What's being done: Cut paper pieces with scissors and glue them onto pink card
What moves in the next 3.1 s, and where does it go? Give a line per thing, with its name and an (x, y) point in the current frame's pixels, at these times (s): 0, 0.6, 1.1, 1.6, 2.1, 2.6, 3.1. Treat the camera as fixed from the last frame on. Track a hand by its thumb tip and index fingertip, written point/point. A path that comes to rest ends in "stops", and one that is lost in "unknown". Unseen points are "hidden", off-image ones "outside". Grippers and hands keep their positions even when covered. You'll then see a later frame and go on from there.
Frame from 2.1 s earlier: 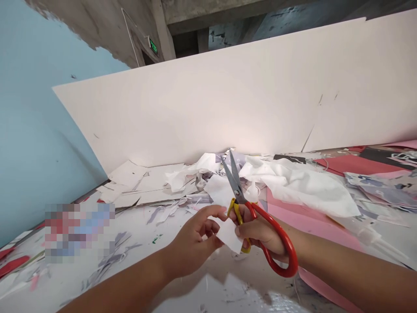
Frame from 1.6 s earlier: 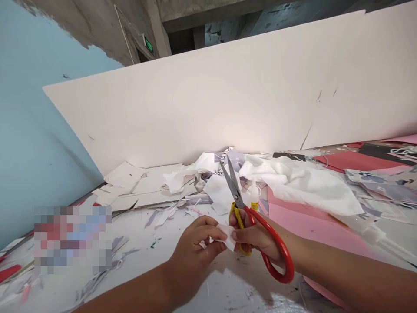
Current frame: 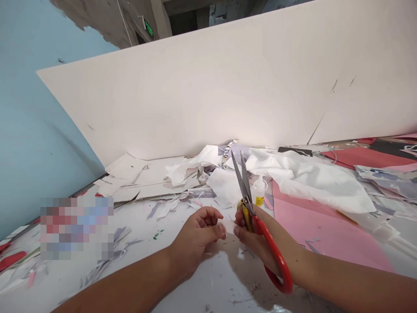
red and yellow scissors: (253, 218) (250, 216) (246, 217) (253, 212) (252, 215) (254, 213) (257, 209)
left hand: (227, 226)/(219, 220) (226, 227)/(224, 225) (222, 224)/(223, 219) (233, 225)/(225, 233) (224, 217)/(223, 228) (232, 229)/(225, 238) (240, 230)/(233, 239)
right hand: (236, 228)/(238, 222) (232, 226)/(234, 222) (232, 232)/(237, 227) (235, 221)/(239, 219) (231, 222)/(238, 221) (232, 221)/(237, 219) (236, 218)/(241, 216)

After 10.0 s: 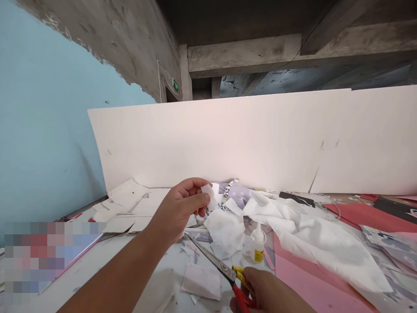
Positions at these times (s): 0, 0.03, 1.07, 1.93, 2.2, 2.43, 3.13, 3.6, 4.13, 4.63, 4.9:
red and yellow scissors: hidden hidden (284, 239) (260, 258) (252, 264) (251, 265) (250, 266) (252, 264) stops
small white paper piece: (210, 197) (210, 197) (247, 257) (221, 206) (221, 207) (222, 209) (227, 217) (231, 219) stops
left hand: (210, 196)/(211, 189) (210, 196)/(211, 189) (246, 263)/(241, 241) (223, 207)/(217, 209) (222, 205)/(216, 210) (222, 206)/(215, 211) (229, 213)/(220, 218) (228, 213)/(222, 220) (231, 214)/(226, 221) stops

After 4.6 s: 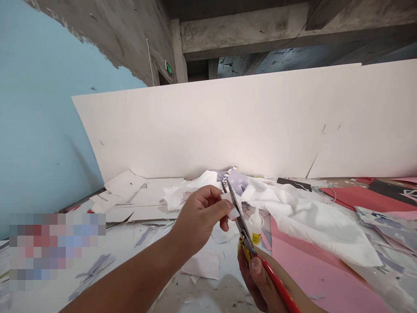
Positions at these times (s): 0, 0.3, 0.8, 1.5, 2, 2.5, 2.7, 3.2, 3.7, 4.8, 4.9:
red and yellow scissors: (250, 247) (250, 247) (249, 247) (246, 249) (228, 254) (233, 261) (236, 261) (237, 258) (238, 257) (235, 255) (234, 255)
small white paper piece: (231, 207) (231, 207) (230, 207) (229, 209) (216, 193) (223, 201) (225, 206) (224, 210) (217, 221) (189, 252) (190, 252)
left hand: (230, 201)/(225, 208) (229, 202)/(225, 209) (228, 203)/(225, 207) (228, 205)/(222, 208) (220, 189)/(215, 193) (222, 195)/(215, 188) (220, 202)/(218, 197) (222, 202)/(220, 203) (215, 217)/(216, 216) (184, 256)/(192, 251) (184, 256)/(194, 252)
right hand: (246, 252)/(245, 272) (248, 253)/(249, 278) (248, 252)/(257, 282) (235, 254)/(255, 290) (243, 279)/(246, 279) (242, 281)/(252, 286) (248, 277)/(251, 284) (254, 278)/(253, 283) (258, 272)/(252, 275) (247, 274)/(242, 277) (248, 274)/(243, 278)

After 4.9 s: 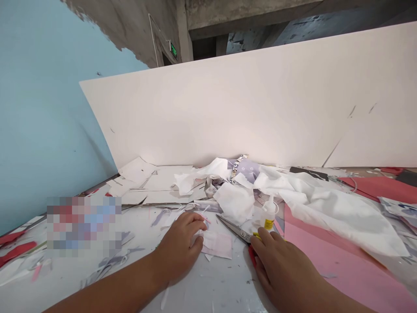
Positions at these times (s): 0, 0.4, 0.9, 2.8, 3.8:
left hand: (198, 236)/(208, 234) (202, 241)/(213, 245) (210, 255)/(218, 255) (204, 230)/(202, 240) (206, 231)/(207, 239)
right hand: (261, 256)/(256, 259) (262, 257)/(257, 261) (235, 303)/(220, 259) (235, 307)/(221, 261) (218, 303)/(211, 260)

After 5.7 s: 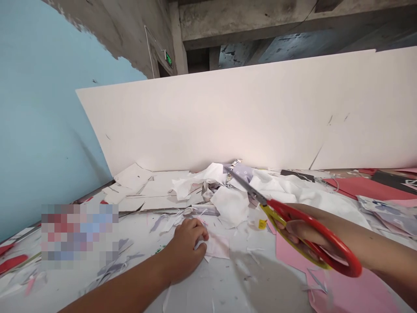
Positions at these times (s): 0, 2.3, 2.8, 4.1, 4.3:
large white fabric sheet: (309, 196) (313, 199) (306, 199) (300, 197) (299, 197)
left hand: (200, 245)/(208, 244) (219, 187)/(211, 187) (207, 199)/(207, 195) (206, 190)/(202, 197) (206, 190)/(202, 196)

